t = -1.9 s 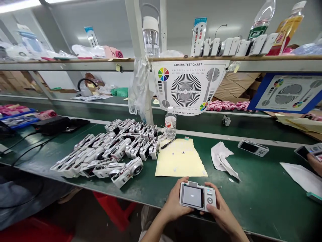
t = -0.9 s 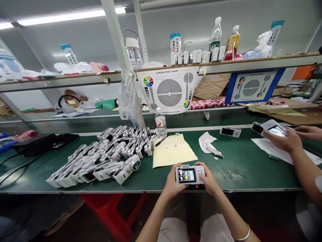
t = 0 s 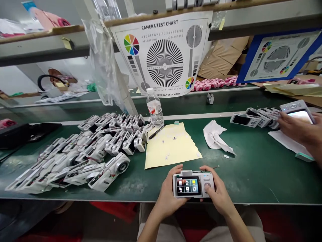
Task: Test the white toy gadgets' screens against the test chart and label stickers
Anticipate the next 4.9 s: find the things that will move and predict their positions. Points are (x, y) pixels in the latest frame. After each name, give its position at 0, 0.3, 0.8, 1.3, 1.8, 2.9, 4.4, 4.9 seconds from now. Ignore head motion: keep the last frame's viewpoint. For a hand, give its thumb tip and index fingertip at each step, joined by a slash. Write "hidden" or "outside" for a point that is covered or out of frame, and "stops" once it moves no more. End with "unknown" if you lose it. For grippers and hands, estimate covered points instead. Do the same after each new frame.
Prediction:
white toy camera: (193, 185) (193, 184) (193, 183) (193, 185) (193, 184) (180, 139) (185, 145) (185, 145)
left hand: (190, 197)/(182, 172) (191, 195)/(182, 172) (190, 194)/(182, 171) (189, 197)/(182, 171) (189, 197)/(182, 170) (179, 150)/(176, 134) (209, 223)/(201, 224) unknown
right hand: (203, 185)/(200, 169) (203, 184)/(200, 169) (203, 183)/(199, 168) (204, 183)/(199, 168) (207, 181)/(201, 167) (201, 159)/(197, 150) unknown

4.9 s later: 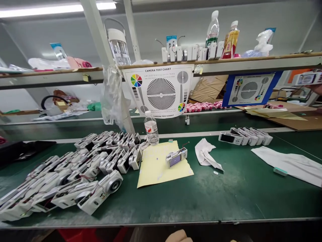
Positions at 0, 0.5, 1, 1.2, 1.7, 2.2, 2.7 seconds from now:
black marker pen: hidden hidden (206, 193) (204, 201) (202, 214) (205, 215) (202, 190)
yellow sticker sheet: (163, 165) (163, 165) (161, 168) (162, 173) (159, 171) stops
small white marked sticker: hidden hidden hidden hidden hidden (189, 194) (183, 193)

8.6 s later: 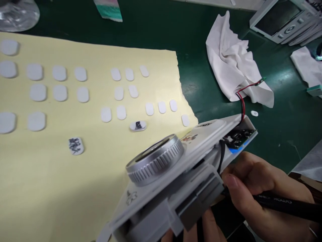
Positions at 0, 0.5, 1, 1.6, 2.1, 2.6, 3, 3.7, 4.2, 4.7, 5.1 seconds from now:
white toy camera: (184, 178) (184, 178) (184, 178) (184, 178) (184, 178) (184, 178) (184, 178) (184, 178) (182, 142) (161, 116) (162, 118)
right hand: (227, 173)/(258, 207) (225, 176)/(258, 207) (232, 175)/(269, 205) unknown

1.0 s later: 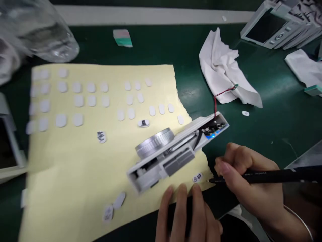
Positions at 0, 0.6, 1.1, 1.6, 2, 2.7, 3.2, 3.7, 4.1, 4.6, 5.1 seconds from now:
white toy camera: (176, 153) (176, 153) (176, 153) (176, 153) (176, 153) (176, 153) (175, 135) (162, 118) (163, 119) (169, 131) (169, 137)
small white marked sticker: (197, 177) (197, 177) (197, 177) (197, 177) (197, 177) (197, 177) (197, 177) (194, 177) (195, 179) (218, 183) hidden
left hand: (211, 214)/(210, 207) outside unknown

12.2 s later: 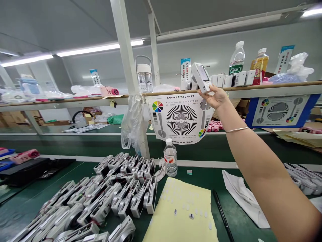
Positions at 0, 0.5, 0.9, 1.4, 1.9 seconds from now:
white toy camera: (201, 78) (201, 195) outside outside outside
right hand: (209, 86)/(207, 82) (212, 180)/(206, 179) outside/(232, 217) outside/(231, 220) outside/(234, 222)

